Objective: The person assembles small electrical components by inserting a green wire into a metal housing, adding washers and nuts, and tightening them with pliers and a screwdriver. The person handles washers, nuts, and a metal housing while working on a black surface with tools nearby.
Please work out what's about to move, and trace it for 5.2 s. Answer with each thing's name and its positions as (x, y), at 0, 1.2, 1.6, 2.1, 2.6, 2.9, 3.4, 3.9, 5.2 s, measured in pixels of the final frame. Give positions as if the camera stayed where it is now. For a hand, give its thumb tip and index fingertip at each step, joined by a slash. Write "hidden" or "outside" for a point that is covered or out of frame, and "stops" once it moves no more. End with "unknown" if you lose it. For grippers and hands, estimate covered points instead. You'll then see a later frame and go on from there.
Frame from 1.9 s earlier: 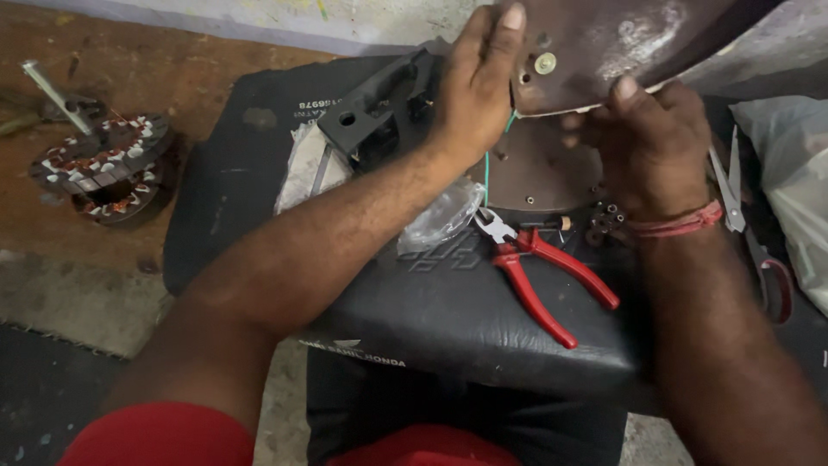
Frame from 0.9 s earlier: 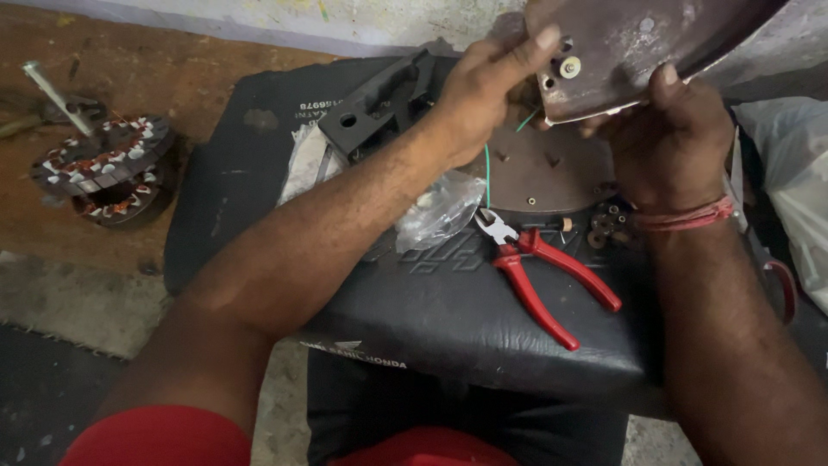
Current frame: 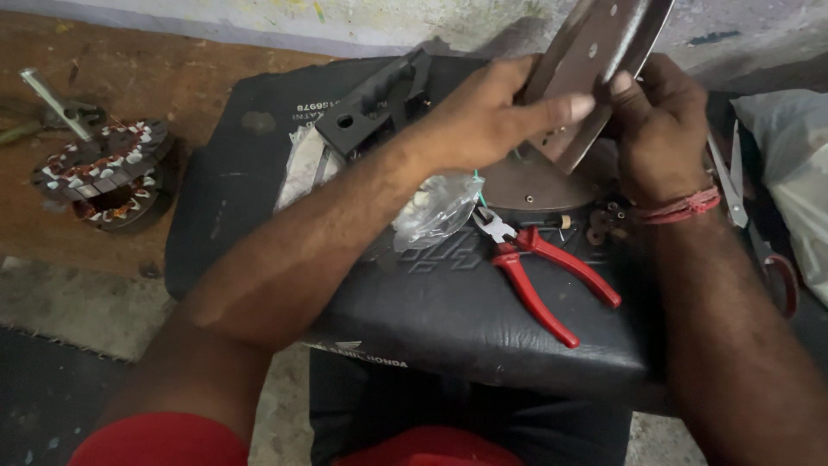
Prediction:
brown metal iron housing: (598, 71) (703, 87) (720, 106) (613, 63) (607, 80) (610, 81) (598, 88) stops
green wire: (479, 184) (486, 88) (492, 88) (517, 186) (516, 163) (511, 167) stops
small metal bolt: hidden (621, 129) (625, 142) (571, 103) hidden hidden hidden hidden hidden
left hand: (586, 110)/(579, 82) (595, 210)/(622, 98) (597, 211)/(646, 97) (572, 113)/(565, 88) (563, 103)/(562, 90) (567, 110)/(564, 97) (562, 106)/(551, 105) (565, 110)/(559, 98) (562, 114)/(538, 113)
right hand: (619, 80)/(606, 71) (694, 98)/(638, 70) (648, 72)/(637, 59) (641, 68)/(656, 95) (563, 107)/(578, 101) (577, 117)/(579, 105) (582, 107)/(589, 97) (578, 120)/(577, 102) (572, 124)/(579, 115)

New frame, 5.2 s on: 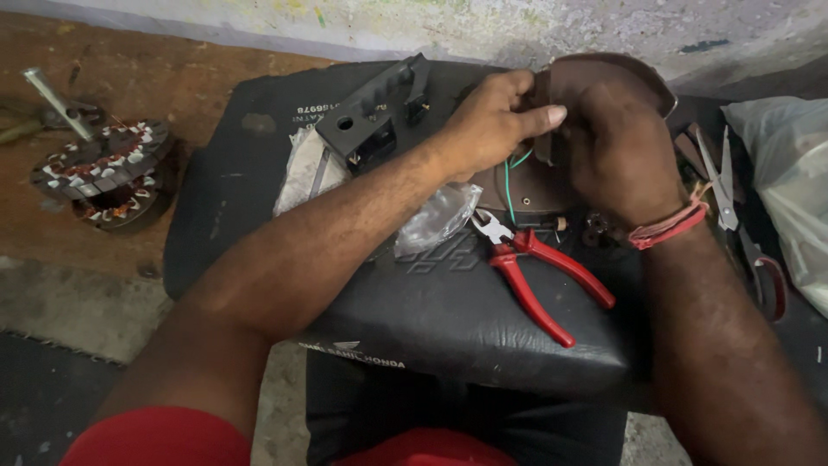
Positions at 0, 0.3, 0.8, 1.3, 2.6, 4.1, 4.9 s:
flat metal washer: hidden hidden hidden hidden (551, 101) (544, 89) (527, 191)
left hand: (561, 115)/(536, 114) (557, 110)/(551, 106) (557, 113)/(546, 113) (554, 108)/(549, 103) (541, 76)/(540, 86) (536, 67)/(540, 72) (550, 87)/(555, 89)
right hand: (570, 125)/(577, 115) (576, 120)/(589, 113) (574, 127)/(581, 124) (579, 126)/(580, 118) (604, 113)/(623, 99) (545, 199)/(534, 177) (579, 132)/(588, 112)

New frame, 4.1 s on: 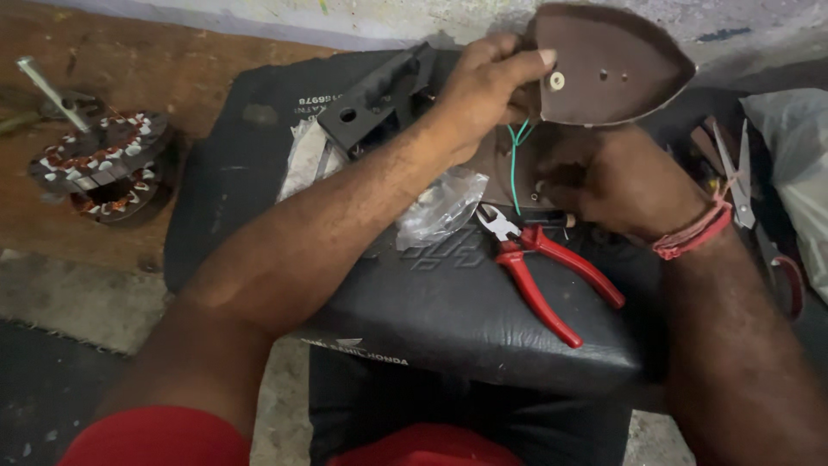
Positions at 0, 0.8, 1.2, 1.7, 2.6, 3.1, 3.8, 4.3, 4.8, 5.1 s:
brown metal iron housing: (608, 67) (604, 77) (606, 61) (607, 69) (652, 51) (672, 117) (741, 142) stops
green wire: (514, 150) (509, 156) (514, 144) (510, 147) (504, 145) (507, 173) (493, 182) (495, 186) (499, 190) (498, 163)
small metal bolt: (556, 80) (563, 104) (550, 72) (557, 80) (559, 70) (577, 110) (580, 114) (578, 106) (580, 117) (560, 88)
flat metal washer: (556, 80) (537, 186) stops
white ceramic washer: hidden (589, 110) (559, 178) stops
left hand: (547, 58)/(551, 63) (562, 78)/(566, 81) (543, 44)/(550, 47) (551, 46)/(546, 60) (556, 77)/(557, 67) (566, 114)/(569, 95) (579, 130)/(587, 102) (574, 115)/(573, 93) (573, 126)/(573, 111) (552, 94)/(562, 80)
right hand: (555, 196)/(544, 173) (592, 125)/(602, 105) (560, 193)/(556, 176) (589, 146)/(607, 111) (635, 128)/(658, 117) (635, 165)/(653, 143) (587, 128)/(600, 121) (586, 123)/(595, 107) (600, 113)/(606, 112) (577, 179)/(580, 158)

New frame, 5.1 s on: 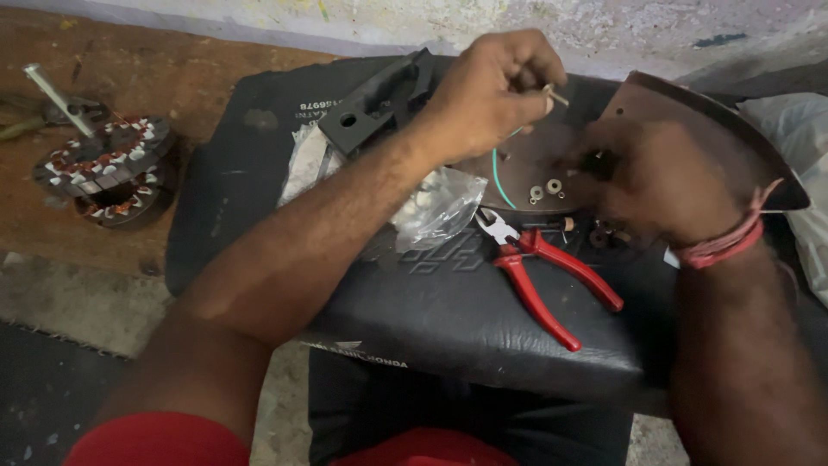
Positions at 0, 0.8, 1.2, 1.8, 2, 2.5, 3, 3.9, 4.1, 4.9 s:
green wire: (495, 168) (489, 178) (485, 182) (525, 130) (541, 110) (539, 105) (542, 106) (493, 189) stops
small metal bolt: (555, 95) (563, 119) (569, 118) (586, 117) (591, 108) (583, 104) stops
left hand: (548, 100)/(558, 87) (539, 114)/(564, 92) (550, 110)/(582, 59) (554, 123)/(553, 121) (570, 119)/(561, 110) (564, 112)/(553, 106) (570, 108)/(567, 94) (577, 114)/(591, 90) stops
right hand: (573, 184)/(576, 163) (574, 147)/(591, 116) (572, 132)/(577, 114) (588, 124)/(589, 130) (594, 113)/(586, 119) (595, 113)/(582, 98) (585, 114)/(600, 83) (610, 85)/(638, 90) (612, 85)/(616, 72) (606, 92)/(617, 85)

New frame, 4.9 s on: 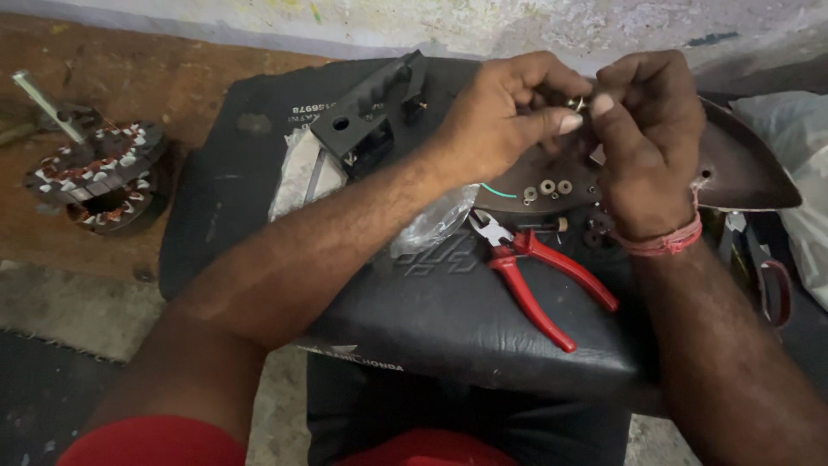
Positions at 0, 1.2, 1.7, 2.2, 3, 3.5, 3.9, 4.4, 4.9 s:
green wire: (492, 190) (521, 168) (501, 190) (545, 143) (504, 185) (510, 186) (480, 130) (473, 87) (473, 87)
small metal bolt: (578, 105) (581, 112) (579, 108) (582, 98) (574, 114) stops
left hand: (573, 118)/(587, 92) (577, 128)/(582, 108) (573, 122)/(584, 98) (568, 107)/(568, 96) (571, 97)/(571, 79) (556, 113)/(593, 69) (557, 105)/(577, 82) (553, 113)/(581, 66) (558, 107)/(581, 77)
right hand: (602, 95)/(612, 87) (598, 85)/(614, 87) (595, 93)/(618, 84) (602, 92)/(605, 94) (574, 119)/(587, 122) (568, 125)/(586, 128) (568, 135)/(580, 133) (572, 125)/(582, 126) (580, 123)/(588, 122)

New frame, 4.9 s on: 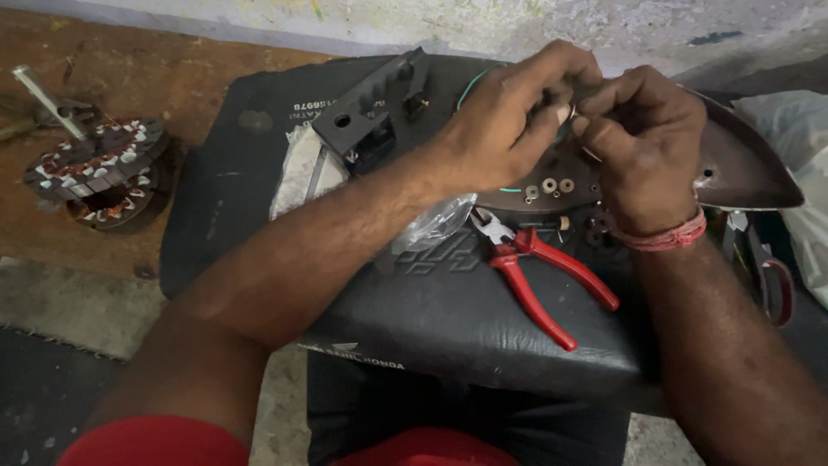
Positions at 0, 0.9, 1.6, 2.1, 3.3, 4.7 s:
green wire: (476, 83) (519, 167) (474, 83) (482, 76) (541, 162) (533, 163)
small metal bolt: (573, 114) (586, 110) (580, 117) (575, 122) hidden (566, 130)
left hand: (562, 104)/(587, 73) (572, 119)/(570, 104) (568, 106)/(537, 126) (569, 122)/(554, 114) (580, 115)/(543, 130) (571, 108)/(535, 126)

